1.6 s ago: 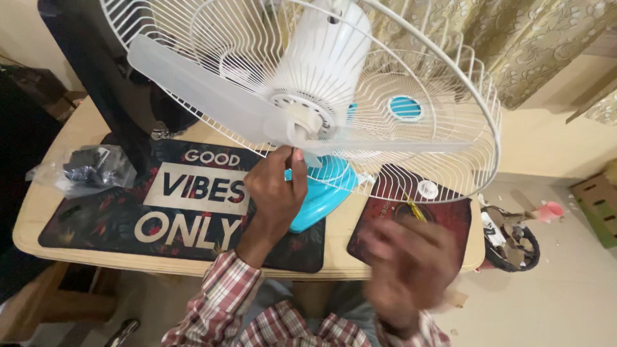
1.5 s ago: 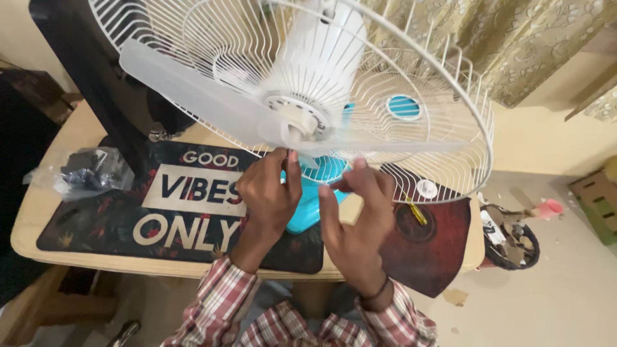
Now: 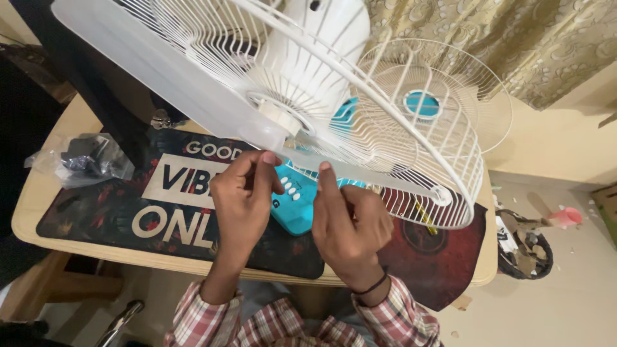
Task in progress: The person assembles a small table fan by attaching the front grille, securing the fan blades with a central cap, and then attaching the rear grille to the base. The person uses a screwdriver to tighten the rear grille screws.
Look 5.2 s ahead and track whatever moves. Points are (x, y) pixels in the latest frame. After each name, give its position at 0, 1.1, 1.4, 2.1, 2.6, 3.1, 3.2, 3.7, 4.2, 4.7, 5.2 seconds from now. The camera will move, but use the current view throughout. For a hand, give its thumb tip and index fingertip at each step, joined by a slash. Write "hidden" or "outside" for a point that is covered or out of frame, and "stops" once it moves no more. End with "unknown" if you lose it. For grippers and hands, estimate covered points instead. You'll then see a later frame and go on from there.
table fan with turquoise base and white rear grille: (304, 106) (314, 112) (307, 117) (311, 106) (309, 89) (295, 89) (293, 88) (295, 87) (293, 85) (295, 86) (301, 89)
translucent three-blade fan propeller: (270, 140) (267, 148) (266, 154) (255, 115) (251, 101) (241, 101) (241, 100) (249, 104) (244, 99) (242, 103) (244, 107)
left hand: (270, 154)/(278, 162) (258, 156)/(271, 171) (256, 161)/(270, 172) (257, 133)/(268, 149) (257, 121)/(257, 131) (250, 118)/(253, 137) (248, 119)/(253, 137) (246, 118)/(255, 136) (241, 115)/(246, 135) (247, 123)/(249, 129) (258, 140)/(251, 122)
right hand: (328, 182)/(326, 165) (327, 191)/(324, 177) (326, 188)/(322, 179) (471, 97)/(457, 83) (452, 66)/(451, 77) (383, 157)/(419, 145) (341, 178)/(354, 171) (275, 126)/(288, 128) (277, 122)/(282, 127) (263, 123)/(271, 115) (266, 136)/(263, 118)

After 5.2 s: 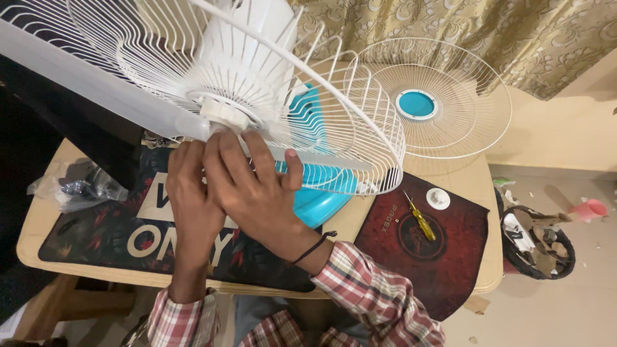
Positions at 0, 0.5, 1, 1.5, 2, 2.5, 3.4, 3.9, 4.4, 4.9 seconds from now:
table fan with turquoise base and white rear grille: (258, 106) (253, 105) (254, 106) (250, 109) (252, 106) (248, 103) (254, 107) (246, 117) (254, 132) (263, 143)
translucent three-blade fan propeller: (202, 129) (201, 132) (202, 134) (205, 133) (204, 129) (197, 125) (204, 117) (213, 114) (236, 129) (232, 137)
left hand: (222, 160)/(214, 142) (218, 156)/(213, 138) (210, 151)/(211, 149) (205, 148)/(209, 142) (204, 143)/(215, 144) (199, 142)/(217, 159) (206, 135)/(211, 151) (202, 143)/(200, 149) (215, 159)/(103, 88) (206, 167)/(117, 111)
right hand: (225, 156)/(219, 138) (224, 161)/(218, 140) (216, 158)/(218, 139) (218, 163)/(221, 138) (224, 159)/(223, 134) (249, 155)/(245, 125) (271, 148)/(264, 134) (266, 145)/(268, 142) (283, 164)/(284, 160) (368, 230)/(378, 221)

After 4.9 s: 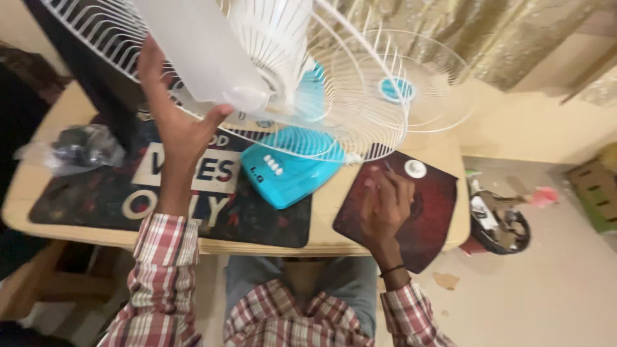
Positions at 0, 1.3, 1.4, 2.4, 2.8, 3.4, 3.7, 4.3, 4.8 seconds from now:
table fan with turquoise base and white rear grille: (281, 92) (316, 116) (317, 113) (314, 95) (272, 113) (282, 142) (282, 144) (287, 140) (270, 142)
translucent three-blade fan propeller: (246, 96) (327, 115) stops
left hand: (232, 107)/(159, 49) (266, 164)/(264, 163) (268, 162)/(266, 158) (236, 141)/(209, 125) (164, 127)/(133, 98) (190, 103)/(165, 78) (190, 98)/(169, 77) (300, 124)/(287, 100) (318, 119)/(282, 97)
right hand: (366, 178)/(375, 168) (455, 113)/(449, 109) (458, 112)/(453, 107) (466, 116)/(460, 109) (399, 163)/(392, 161) (365, 198)/(366, 192) (360, 202)/(360, 196) (353, 203)/(356, 199) (352, 201)/(353, 198)

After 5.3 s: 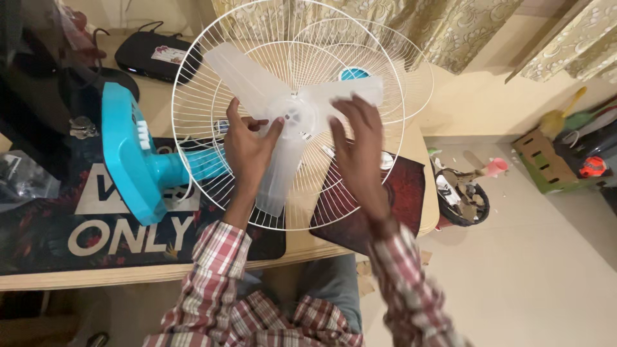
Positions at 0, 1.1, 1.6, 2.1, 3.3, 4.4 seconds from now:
white round blade cap: (386, 161) (386, 161) (383, 158) (382, 156) (282, 131) (281, 131)
left hand: (282, 123)/(236, 99) (284, 128)/(253, 105) (266, 119)/(247, 104) (244, 111)/(253, 117) (239, 124)/(237, 109) (270, 143)/(271, 141)
right hand: (333, 122)/(338, 105) (426, 140)/(430, 134) (384, 160)/(389, 150) (385, 162)/(387, 149) (285, 145)/(302, 112) (287, 150)/(300, 131)

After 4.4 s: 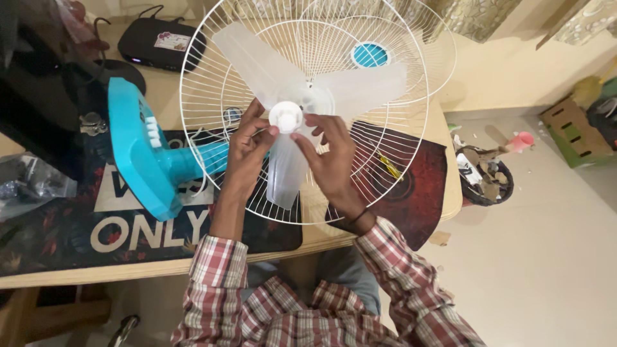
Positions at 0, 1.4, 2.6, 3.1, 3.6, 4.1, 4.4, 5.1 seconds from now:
white round blade cap: (286, 118) (296, 118) (296, 109) (296, 108) (293, 108) (291, 108) (292, 109) (299, 113)
left hand: (276, 131)/(277, 129) (288, 136)/(288, 129) (297, 143)/(271, 116) stops
right hand: (294, 137)/(307, 117) (295, 129)/(307, 112) (294, 121)/(304, 103) (293, 117)/(305, 101) (295, 119)/(300, 100) (294, 120)/(299, 99) (297, 124)/(296, 92) (292, 125)/(315, 115)

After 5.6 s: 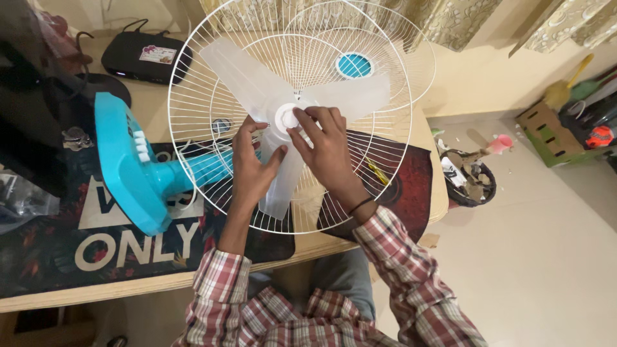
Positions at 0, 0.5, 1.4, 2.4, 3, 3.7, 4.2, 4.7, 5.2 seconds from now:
left hand: (285, 148)/(263, 124) (284, 145)/(262, 123) (282, 146)/(261, 123) (286, 125)/(261, 115) (283, 125)/(258, 115) (286, 128)/(277, 107) (288, 130)/(279, 110) (293, 132)/(277, 117) (285, 131)/(276, 124)
right hand: (290, 132)/(295, 109) (303, 128)/(296, 98) (282, 132)/(289, 105) (304, 124)/(305, 67) (298, 139)/(319, 107) (296, 139)/(305, 109) (302, 137)/(309, 114) (305, 145)/(308, 129) (301, 147)/(306, 125)

